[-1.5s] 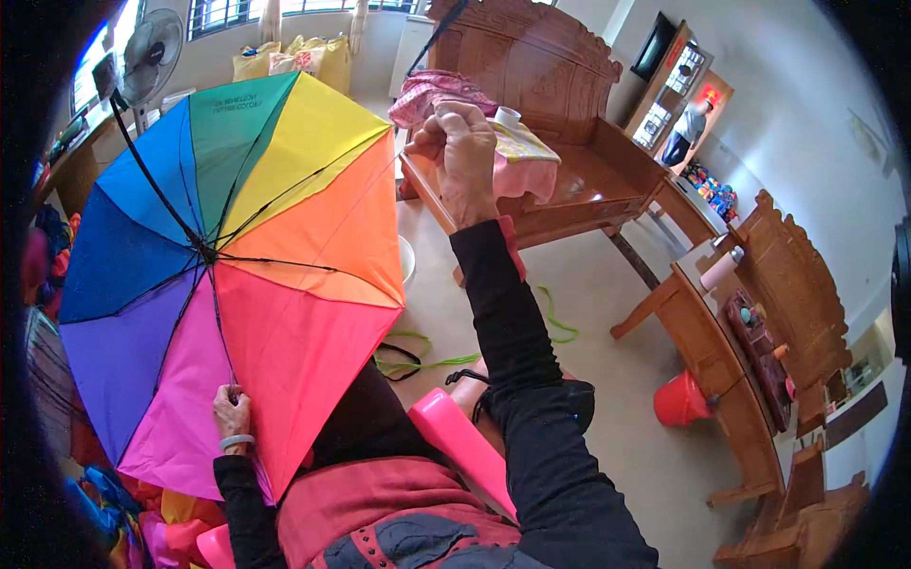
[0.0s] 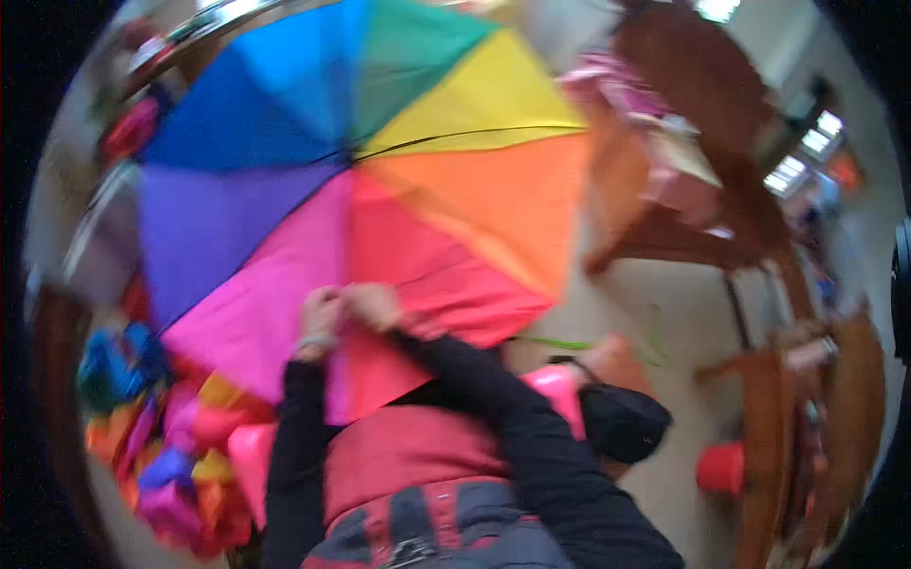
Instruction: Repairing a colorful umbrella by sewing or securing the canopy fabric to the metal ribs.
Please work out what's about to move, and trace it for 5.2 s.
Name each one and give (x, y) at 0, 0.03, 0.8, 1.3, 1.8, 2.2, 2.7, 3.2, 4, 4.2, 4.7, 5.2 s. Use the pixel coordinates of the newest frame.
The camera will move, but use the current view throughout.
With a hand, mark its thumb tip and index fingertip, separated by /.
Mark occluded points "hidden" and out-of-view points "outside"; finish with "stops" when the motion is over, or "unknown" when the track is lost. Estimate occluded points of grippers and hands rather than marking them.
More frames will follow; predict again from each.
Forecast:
rainbow umbrella: (353, 178) (350, 178) (343, 196) (342, 192) (348, 189) (346, 190) (351, 180) (346, 185) (347, 207) (353, 196) (360, 199) (355, 218)
small thread snips: hidden hidden (346, 311) (349, 313) (350, 312) (335, 310) (261, 263) (333, 283) (365, 277) (360, 289) (353, 303) (329, 296)
sewing needle with purple thread: hidden hidden (361, 303) (354, 308) (746, 170) (748, 221) hidden hidden hidden hidden (395, 216) (362, 280)
left hand: (332, 305)/(333, 301) (339, 307)/(339, 301) (344, 326)/(334, 322) (343, 317)/(340, 321) (346, 329)/(335, 323) (327, 322)/(323, 320) (254, 274)/(252, 273) (329, 292)/(321, 290) (353, 289)/(352, 295) (348, 299)/(348, 304) (353, 309)/(348, 314) (344, 304)/(348, 310)
right hand: (341, 308)/(343, 306) (347, 304)/(348, 303) (361, 300)/(364, 300) (356, 302)/(362, 301) (761, 171)/(757, 166) (771, 208)/(769, 196) (448, 337)/(446, 333) (444, 358)/(446, 355) (449, 357)/(452, 354) (451, 347)/(449, 344) (399, 218)/(398, 217) (366, 279)/(368, 283)

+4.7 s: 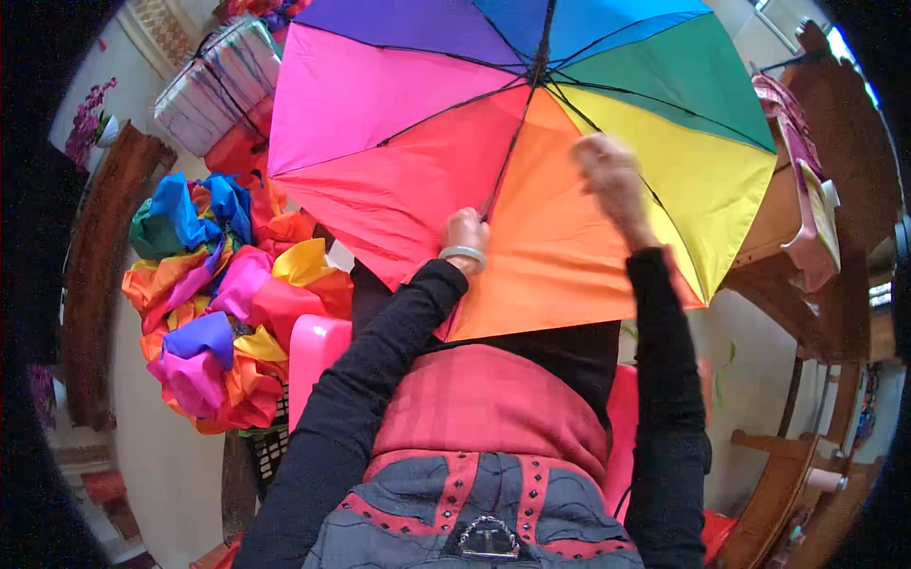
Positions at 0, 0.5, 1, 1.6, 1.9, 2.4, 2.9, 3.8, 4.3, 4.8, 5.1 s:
rainbow umbrella: (530, 117) (518, 134) (519, 137) (517, 135) (519, 133) stops
small thread snips: (483, 216) (461, 200) (457, 202) (442, 203) (443, 201) (447, 200) (451, 199) (471, 205) (455, 205) stops
sewing needle with purple thread: (576, 148) (501, 197) (482, 213) (487, 216) (480, 213) (481, 216) (478, 212) (774, 198) (492, 214) (484, 224) (484, 220)
left hand: (480, 222)/(473, 225) (474, 214)/(476, 221) (472, 215)/(471, 223) (466, 209)/(467, 215) (462, 208)/(464, 215) unknown
right hand: (581, 151)/(579, 150) (507, 198)/(506, 203) (488, 213)/(490, 217) (492, 216)/(492, 213) (485, 215)/(484, 213) (486, 220)/(484, 219) (486, 215)/(481, 215) (789, 223)/(786, 205) (500, 212)/(501, 213) (490, 222)/(495, 221) (488, 217)/(492, 213)

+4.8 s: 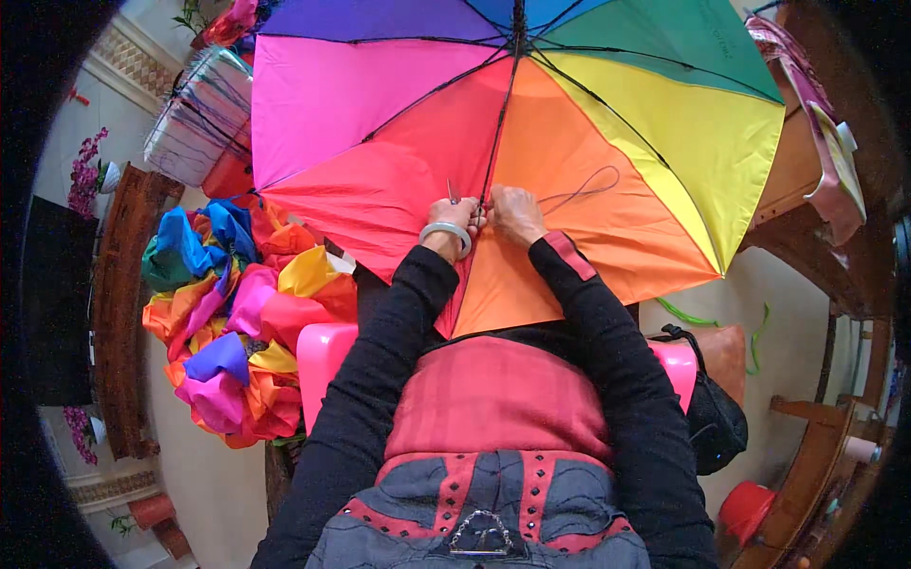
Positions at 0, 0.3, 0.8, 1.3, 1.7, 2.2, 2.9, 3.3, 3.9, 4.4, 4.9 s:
rainbow umbrella: (512, 102) (512, 102) (509, 103) (510, 104) (507, 104) (510, 108) (510, 101) (510, 93) (498, 86) (498, 89) (502, 92)
small thread snips: (454, 193) (455, 192) (438, 196) (438, 193) (446, 194) (454, 193) (456, 192) (459, 188) (446, 190) (451, 180) (471, 180)
sewing needle with purple thread: (488, 208) (488, 203) (492, 218) (488, 218) (486, 218) (489, 206) (723, 135) (869, 239) (616, 130) (485, 198) (645, 111)
left hand: (476, 199)/(477, 206) (476, 197)/(478, 205) (459, 199)/(465, 205) (458, 194)/(461, 202) (464, 195)/(465, 201) (475, 197)/(475, 204) (479, 194)/(481, 201) (477, 206)/(470, 204) (471, 183)/(473, 190) (461, 177)/(464, 182) (473, 190)/(468, 196)
right hand: (494, 204)/(499, 203) (491, 200)/(495, 196) (503, 208)/(507, 200) (499, 208)/(503, 201) (497, 207)/(502, 201) (498, 202)/(501, 207) (758, 123)/(751, 124) unknown

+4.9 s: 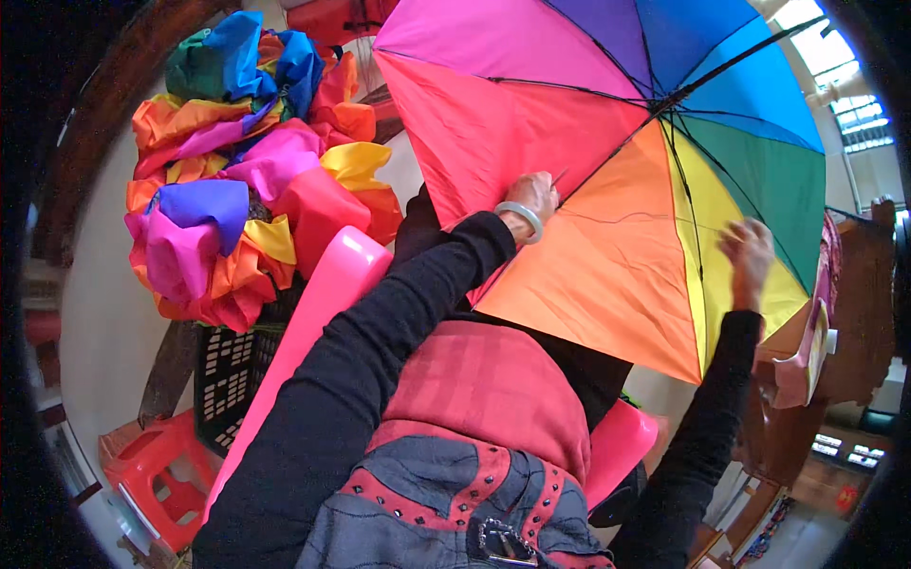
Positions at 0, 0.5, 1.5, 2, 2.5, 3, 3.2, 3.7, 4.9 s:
small thread snips: (555, 181) (552, 182) (546, 176) (538, 164) (554, 172) (551, 183) (557, 197) (578, 212) (560, 198)
sewing needle with purple thread: (722, 232) (579, 210) (624, 213) (555, 195) (837, 252) (810, 339) (799, 354) (806, 415) (568, 212)
left hand: (552, 190)/(542, 191) (552, 194)/(543, 197) (559, 186)/(555, 191) (557, 170)/(556, 176) (559, 182)/(553, 186) (561, 190)/(553, 192) (567, 205)/(559, 203) (565, 211)/(559, 202) (555, 211)/(540, 196)
right hand: (741, 226)/(736, 219) (577, 207)/(585, 208) (623, 219)/(624, 220) (559, 198)/(559, 193) (861, 276)/(860, 249) (825, 351)/(825, 340) (813, 364)/(813, 355) (816, 419)/(819, 408) (572, 211)/(571, 212)

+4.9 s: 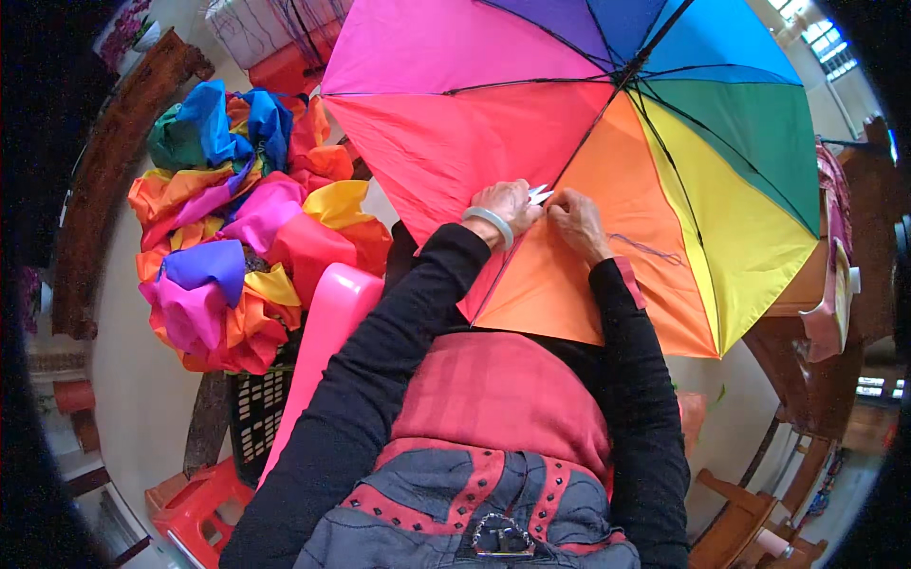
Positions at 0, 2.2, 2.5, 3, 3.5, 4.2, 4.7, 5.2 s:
rainbow umbrella: (601, 121) (605, 117) (588, 106) (585, 113) (592, 111) (589, 127) stops
small thread snips: (538, 195) (587, 199) (542, 184) (554, 159) (538, 196) (515, 186) stops
sewing needle with purple thread: (551, 206) (648, 272) (634, 286) (639, 286) (725, 228) (556, 192) (531, 199) (531, 202)
left hand: (536, 209)/(519, 197) (568, 197)/(556, 193) (529, 189)/(517, 184) (539, 174)/(531, 168) (525, 204)/(519, 204) stops
right hand: (555, 205)/(555, 206) (652, 279)/(656, 270) (640, 295)/(642, 291) (642, 293)/(646, 295) (731, 227)/(728, 221) (560, 196)/(559, 195) (535, 205)/(536, 207) (534, 204)/(536, 203)

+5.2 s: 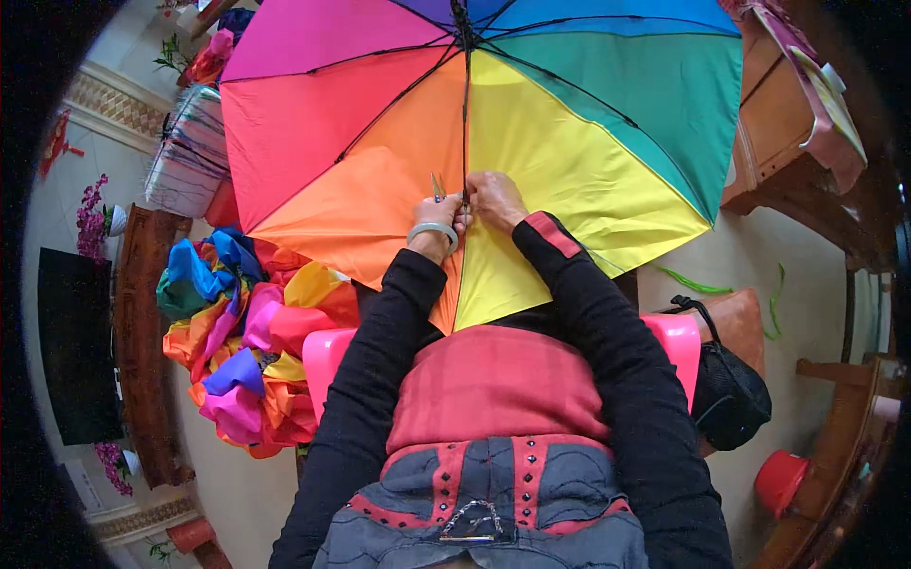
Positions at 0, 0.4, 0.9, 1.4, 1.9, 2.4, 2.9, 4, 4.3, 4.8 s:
small thread snips: (438, 191) (425, 194) (433, 191) (428, 190) (420, 193) (432, 192) (440, 194) (442, 192) (438, 193) (429, 197)
sewing needle with purple thread: (468, 195) (475, 198) (466, 195) (465, 196) (460, 197) (464, 195) (667, 29) (476, 198) (474, 197) (481, 199)
left hand: (462, 194)/(460, 201) (449, 197)/(448, 203) (454, 195)/(451, 201) (452, 195)/(450, 201) (443, 196)/(440, 202) (451, 196)/(454, 203) (452, 186)/(459, 201) (463, 198)/(463, 204) (463, 196)/(463, 202) (453, 198)/(459, 204)
right hand: (471, 195)/(475, 193) (480, 194)/(480, 194) (469, 199)/(469, 205) (469, 193)/(470, 196) (461, 198)/(463, 197) (466, 195)/(466, 195) (691, 10)/(690, 21) (483, 196)/(485, 193) (478, 200)/(481, 193) (489, 201)/(493, 191)

